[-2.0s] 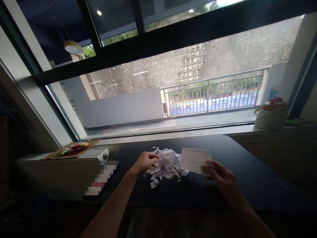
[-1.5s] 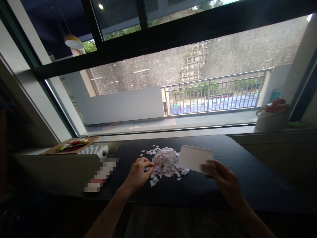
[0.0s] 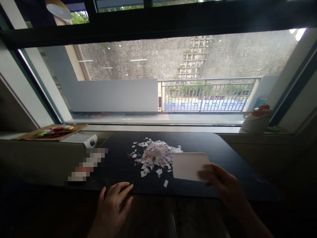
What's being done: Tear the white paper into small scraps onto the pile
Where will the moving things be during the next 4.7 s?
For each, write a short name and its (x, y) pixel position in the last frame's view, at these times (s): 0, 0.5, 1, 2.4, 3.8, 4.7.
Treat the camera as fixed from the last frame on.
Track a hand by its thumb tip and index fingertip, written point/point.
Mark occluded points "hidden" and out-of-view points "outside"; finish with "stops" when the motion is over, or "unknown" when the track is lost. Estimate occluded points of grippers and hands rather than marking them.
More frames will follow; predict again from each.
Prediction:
white plastic scraper: (191, 167) (203, 172) (200, 179) (174, 168) (186, 175) (183, 149)
small white paper scrap: (166, 183) (166, 183) (184, 198) hidden hidden hidden
right hand: (204, 170)/(201, 165) (217, 175)/(214, 172) (215, 179)/(210, 176) (185, 170)/(184, 166) (199, 174)/(196, 170) (190, 151)/(190, 148)

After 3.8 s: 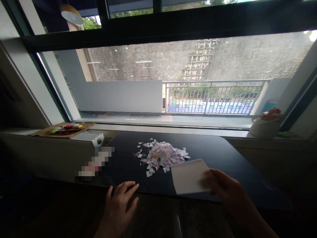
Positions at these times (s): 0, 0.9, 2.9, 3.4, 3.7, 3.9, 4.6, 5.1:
white plastic scraper: (191, 177) (188, 151) (186, 151) (189, 152) (186, 159) (184, 162) (204, 171) (198, 169)
large white paper scrap: hidden hidden hidden (171, 171) (169, 178) (169, 183) (188, 192) hidden
right hand: (205, 177)/(201, 172) (195, 153)/(195, 150) (197, 154)/(193, 152) (199, 155)/(196, 152) (197, 160)/(194, 157) (197, 164)/(193, 161) (220, 175)/(216, 172) (213, 171)/(208, 168)

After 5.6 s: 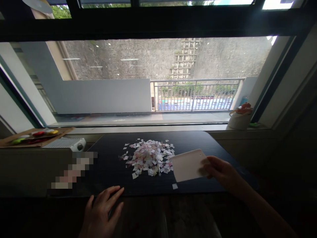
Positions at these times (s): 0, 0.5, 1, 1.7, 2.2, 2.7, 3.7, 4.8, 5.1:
white plastic scraper: (189, 165) (188, 172) (182, 163) (176, 176) (179, 181) (171, 189) (189, 167) (195, 173) (196, 164)
small white paper scrap: hidden hidden hidden hidden hidden hidden (177, 184) (181, 192) hidden
right hand: (201, 166)/(198, 164) (200, 172)/(197, 170) (194, 167)/(192, 165) (188, 181)/(187, 178) (190, 186)/(189, 183) (184, 191)/(183, 188) (201, 169)/(199, 168) (208, 174)/(205, 172) (207, 168)/(204, 166)

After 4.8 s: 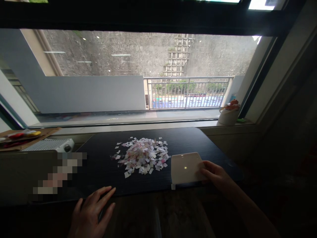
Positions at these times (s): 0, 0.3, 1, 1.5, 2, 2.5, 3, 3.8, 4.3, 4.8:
white plastic scraper: (187, 168) (188, 159) (189, 159) (188, 158) (193, 168) (190, 171) (189, 165) (189, 165) (185, 165) (185, 168)
small clump of paper scraps: hidden hidden (170, 172) (176, 171) (175, 182) (173, 183) (171, 186) (172, 187) (170, 186) (169, 187)
right hand: (199, 168)/(197, 166) (198, 162)/(196, 160) (198, 160)/(196, 159) (199, 163)/(196, 160) (206, 168)/(202, 166) (203, 172)/(199, 170) (200, 168)/(198, 166) (201, 167)/(199, 165) (195, 167)/(194, 166) (196, 169)/(194, 168)

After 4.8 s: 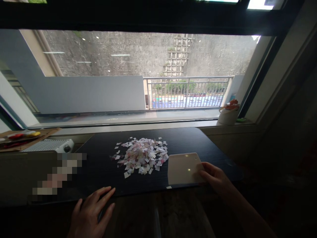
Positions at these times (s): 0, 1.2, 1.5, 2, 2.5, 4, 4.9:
white plastic scraper: (185, 169) (185, 170) (170, 164) (144, 164) (147, 166) (143, 168) (151, 163)
right hand: (196, 169)/(194, 168) (198, 171)/(196, 169) (180, 167)/(180, 165) (153, 166)/(153, 164) (158, 169)/(156, 167) (154, 170)/(152, 169) (159, 163)/(160, 162)

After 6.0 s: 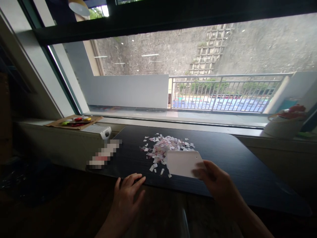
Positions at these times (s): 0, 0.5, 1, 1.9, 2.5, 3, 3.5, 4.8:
white plastic scraper: (185, 164) (190, 166) (201, 162) (194, 165) (195, 168) (196, 170) (193, 158) (208, 166)
left hand: (140, 190)/(146, 179) (138, 189)/(144, 179) (140, 184)/(143, 177) (141, 158)/(142, 155) stops
right hand: (198, 169)/(195, 168) (205, 171)/(202, 170) (213, 168)/(209, 164) (208, 167)/(203, 163) (212, 168)/(204, 163) (213, 168)/(206, 163) (208, 163)/(204, 160) (227, 167)/(220, 163)

